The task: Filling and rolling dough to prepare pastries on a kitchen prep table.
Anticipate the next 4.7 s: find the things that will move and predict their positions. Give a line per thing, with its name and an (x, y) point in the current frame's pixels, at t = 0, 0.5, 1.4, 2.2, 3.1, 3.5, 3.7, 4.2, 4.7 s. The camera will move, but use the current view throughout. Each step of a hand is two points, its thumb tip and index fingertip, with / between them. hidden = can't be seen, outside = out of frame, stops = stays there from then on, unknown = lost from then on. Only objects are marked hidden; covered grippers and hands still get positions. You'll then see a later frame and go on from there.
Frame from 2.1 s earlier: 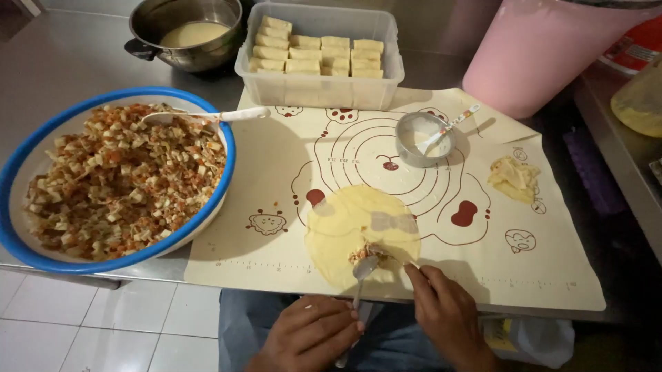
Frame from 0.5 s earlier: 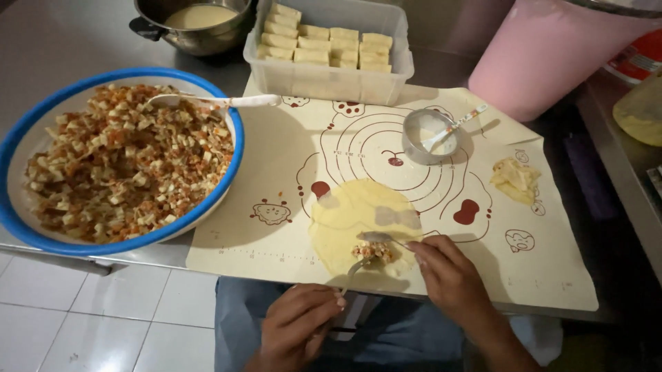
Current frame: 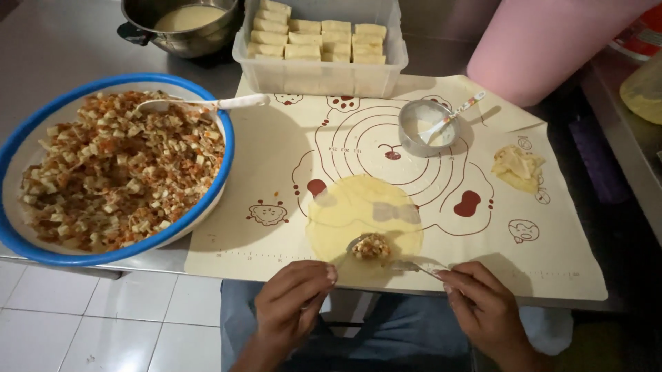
metal spoon with broad handle: (336, 265) (340, 269) (332, 263) (330, 266) (329, 263) (242, 263) (118, 210) (119, 221) (119, 221)
metal spoon with slim handle: (424, 271) (418, 255) (405, 251) (395, 255) (417, 261) (405, 221) (203, 203) (187, 204) (173, 205)
left hand: (329, 288)/(333, 278) (326, 308)/(328, 298) (313, 293)/(319, 283) (312, 294)/(313, 289) (313, 289)/(316, 279) (231, 319)/(235, 299) (113, 238)/(130, 234) (245, 261)/(261, 248) (416, 231)/(413, 230)
right hand: (449, 288)/(437, 272) (441, 272)/(430, 255) (431, 270)/(418, 254) (409, 266)/(404, 251) (435, 271)/(425, 264) (424, 236)/(418, 225) (259, 218)/(227, 208) (349, 283)/(352, 249) (428, 263)/(443, 242)

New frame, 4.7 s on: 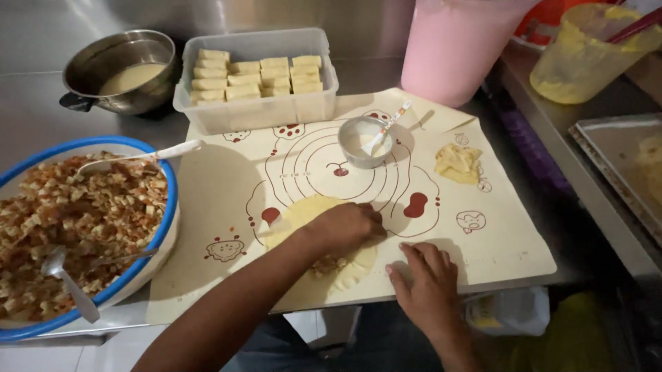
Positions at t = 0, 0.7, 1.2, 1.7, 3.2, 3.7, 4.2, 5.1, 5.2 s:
yellow pastry wrapper with filling: (326, 253) (323, 258) (308, 265) (312, 259) (309, 244) (309, 242) (320, 241) (328, 251) (328, 252)
left hand: (376, 240)/(372, 240) (351, 234)/(357, 238) (330, 232)/(347, 237) (308, 240)/(318, 244) (271, 236)/(278, 216) (273, 231)/(277, 220) (291, 212)/(297, 195) (326, 213)/(330, 201) (335, 217)/(332, 202)
right hand: (390, 269)/(401, 246) (361, 271)/(369, 267) (340, 272)/(345, 269) (336, 286)/(339, 276) (296, 288)/(291, 290) (301, 286)/(284, 276) (322, 278)/(317, 260) (335, 277)/(333, 259) (335, 278)/(332, 261)

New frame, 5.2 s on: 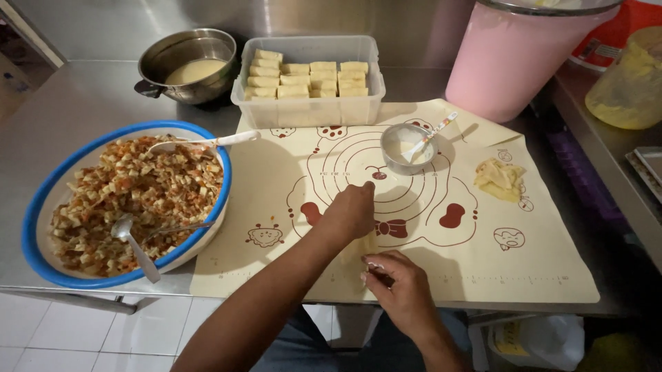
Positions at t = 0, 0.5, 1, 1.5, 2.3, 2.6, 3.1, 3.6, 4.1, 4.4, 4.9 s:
left hand: (367, 218)/(366, 203) (389, 199)/(396, 190) (334, 164)/(331, 168) (339, 222)/(341, 200) (296, 183)/(303, 171) (297, 184)/(305, 172) (295, 182)/(304, 171) (295, 183)/(303, 171) (296, 183)/(303, 170) (296, 180)/(302, 165) (345, 295)/(349, 288)
right hand: (364, 275)/(363, 259) (399, 263)/(397, 249) (386, 228)/(384, 222) (402, 203)/(381, 189) (429, 172)/(415, 161) (417, 216)/(377, 200) (405, 201)/(367, 199) (383, 190)/(349, 194) (375, 193)/(341, 193) (375, 182)/(343, 181) (386, 294)/(381, 285)

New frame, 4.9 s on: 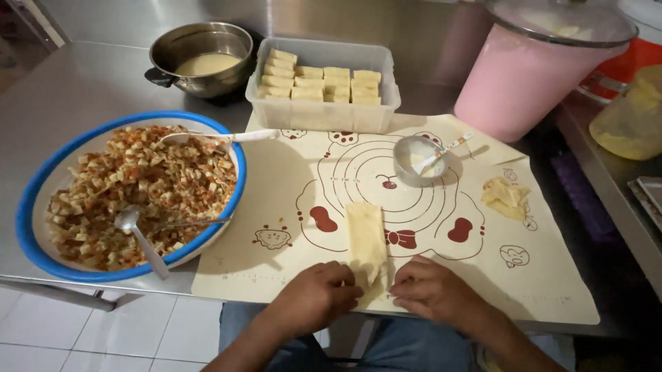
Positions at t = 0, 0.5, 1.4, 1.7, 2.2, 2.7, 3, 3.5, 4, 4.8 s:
yellow pastry wrapper with filling: (367, 253) (365, 249) (366, 238) (365, 236) (365, 237) (365, 236) (364, 232) (364, 230) (366, 225) (369, 216)
left hand: (353, 300)/(358, 294) (354, 290)/(350, 295) (352, 246)/(348, 252) (353, 245)/(353, 249) (366, 269)/(369, 231) (366, 263)/(366, 247) (365, 253)/(365, 245) (366, 259)/(368, 241) (361, 237)/(358, 224) (353, 201)/(349, 200)
right hand: (393, 302)/(388, 292) (383, 291)/(383, 288) (394, 249)/(392, 256) (374, 273)/(370, 252) (374, 268)/(372, 246) (375, 265)/(372, 248) (379, 256)/(372, 241) (374, 258)/(369, 237) (378, 239)/(379, 230) (377, 198)/(377, 194)

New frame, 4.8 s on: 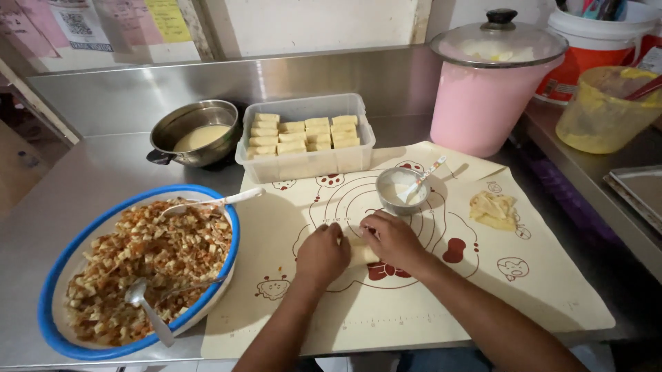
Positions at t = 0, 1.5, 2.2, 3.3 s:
yellow pastry wrapper with filling: (362, 251) (351, 241) (348, 234) (312, 112)
left hand: (342, 240)/(339, 239) (320, 206)/(323, 194) (313, 202)/(315, 189) (339, 210)/(343, 193)
right hand: (364, 233)/(363, 229) (361, 243)/(347, 235) (353, 247)/(342, 225) (311, 116)/(307, 111)

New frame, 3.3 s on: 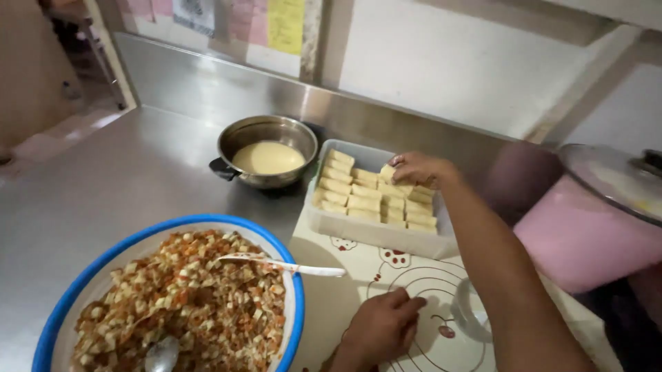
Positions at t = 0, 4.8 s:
left hand: (413, 320)/(425, 302) outside

